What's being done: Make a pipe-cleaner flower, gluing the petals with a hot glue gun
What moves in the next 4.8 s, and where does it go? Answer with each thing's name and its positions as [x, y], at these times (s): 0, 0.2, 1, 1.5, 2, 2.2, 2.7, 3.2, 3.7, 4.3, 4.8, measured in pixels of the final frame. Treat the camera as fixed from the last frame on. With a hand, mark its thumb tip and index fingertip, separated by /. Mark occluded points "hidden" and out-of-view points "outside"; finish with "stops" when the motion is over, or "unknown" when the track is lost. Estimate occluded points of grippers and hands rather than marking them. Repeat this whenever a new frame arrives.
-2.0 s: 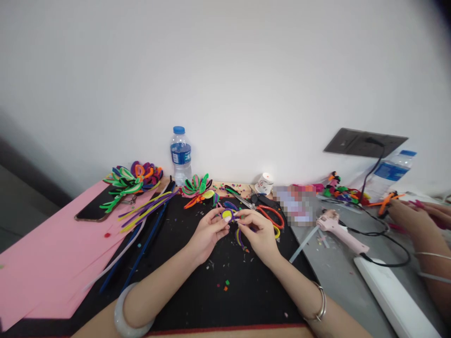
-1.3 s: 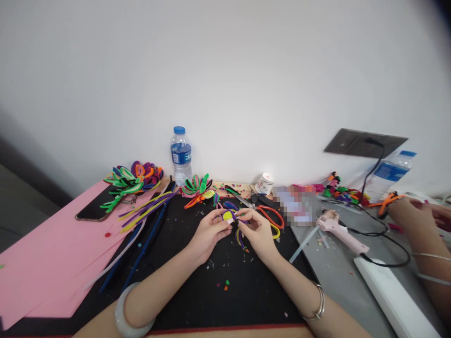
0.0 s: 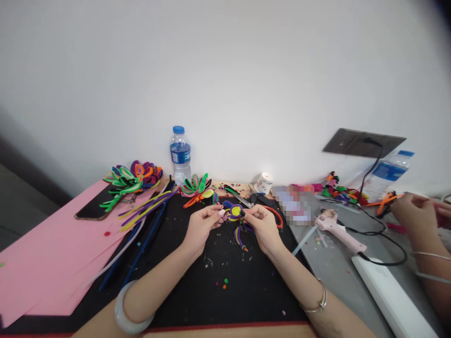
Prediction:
left hand: [224, 212]/[222, 220] [222, 209]/[222, 218] [226, 212]/[218, 219] [216, 204]/[216, 212] [222, 211]/[220, 207] [222, 210]/[221, 205] [222, 210]/[224, 206] [224, 213]/[222, 212] [222, 210]/[220, 216] [221, 208]/[221, 213] [226, 213]/[223, 211]

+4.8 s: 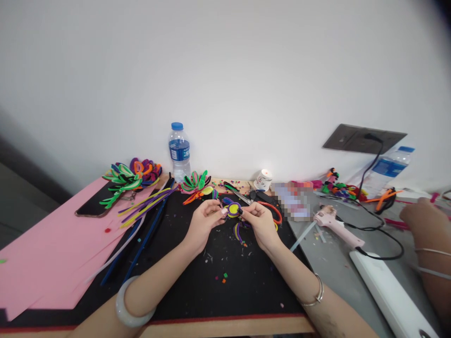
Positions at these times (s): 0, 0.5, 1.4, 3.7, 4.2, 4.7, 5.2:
pink hot glue gun: [332, 221] [332, 221] [332, 221] hidden [311, 197] [301, 197] [287, 197]
left hand: [225, 210]/[222, 207] [224, 208]/[223, 213] [230, 217]/[229, 210] [226, 209]/[221, 204] [229, 212]/[226, 207] [229, 211]/[225, 207] [226, 210]/[224, 205]

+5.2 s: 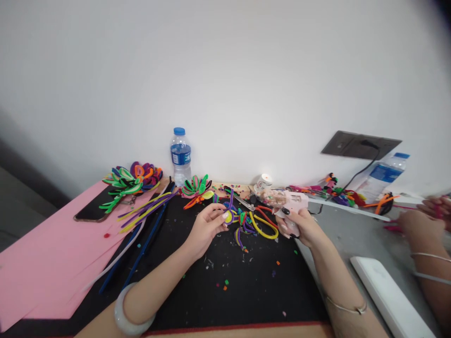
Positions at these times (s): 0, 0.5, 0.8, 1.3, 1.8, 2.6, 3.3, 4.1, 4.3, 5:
pink hot glue gun: [289, 203] [268, 214] [271, 212] [270, 214] stops
right hand: [286, 211]/[277, 212] [268, 223]/[260, 227] [267, 220]/[260, 225] [268, 222]/[260, 227] [265, 222]/[260, 229] stops

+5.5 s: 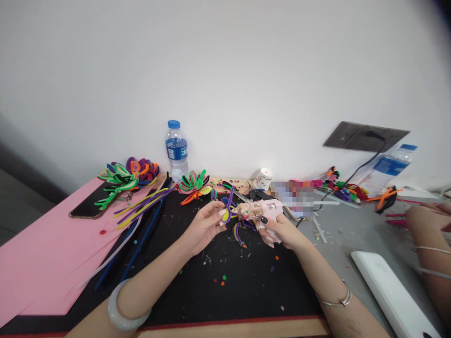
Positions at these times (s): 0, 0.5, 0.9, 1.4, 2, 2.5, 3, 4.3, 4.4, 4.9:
pink hot glue gun: [265, 211] [264, 212] [264, 213] [263, 213] [265, 211] [266, 210] [266, 210] [268, 207] [269, 207] [289, 194]
right hand: [263, 218]/[260, 227] [262, 220]/[260, 228] [261, 221]/[259, 228] [261, 221]/[259, 228] [261, 218]/[260, 226] [261, 217]/[261, 224] [262, 216]/[261, 223] [265, 214]/[261, 219] [265, 213]/[260, 218] [279, 197]/[280, 208]

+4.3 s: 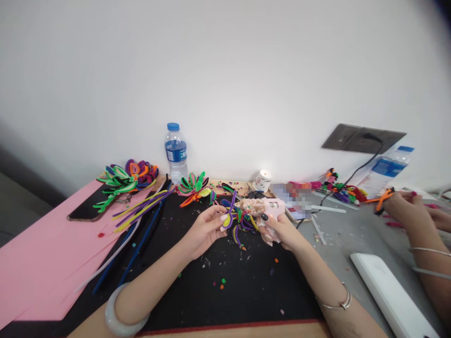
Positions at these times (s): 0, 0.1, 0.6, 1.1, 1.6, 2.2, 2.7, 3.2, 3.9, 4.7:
yellow and purple pipe-cleaner coil: [227, 221] [227, 221] [228, 220] [228, 221] [228, 221] [234, 228] [229, 220] [225, 215] stops
pink hot glue gun: [267, 209] [268, 209] [288, 196] [327, 204] [328, 213] stops
left hand: [226, 216]/[226, 212] [226, 217]/[226, 212] [227, 218]/[226, 213] [227, 217]/[226, 213] [227, 218]/[226, 214] [233, 225]/[233, 221] [228, 218]/[228, 214] [224, 213]/[224, 208] stops
right hand: [264, 216]/[260, 221] [264, 215]/[259, 220] [278, 199]/[279, 210] [320, 210]/[330, 207] [326, 220]/[332, 214] [247, 208]/[243, 204] [247, 208]/[250, 210] [243, 213]/[246, 216] [240, 216]/[243, 219] [237, 218]/[240, 222]

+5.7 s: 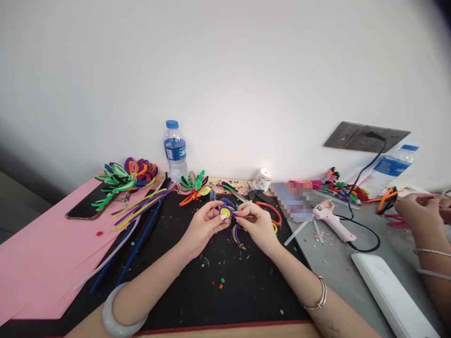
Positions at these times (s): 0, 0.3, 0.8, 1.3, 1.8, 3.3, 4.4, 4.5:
yellow and purple pipe-cleaner coil: [225, 213] [226, 214] [228, 214] [231, 218] [233, 220] [236, 220] [234, 217] [232, 215]
left hand: [226, 215]/[224, 204] [227, 216]/[224, 206] [228, 217]/[223, 207] [226, 221]/[228, 216] [228, 225]/[231, 222] [233, 230]/[236, 225] [230, 224]/[231, 221] [228, 220]/[229, 218]

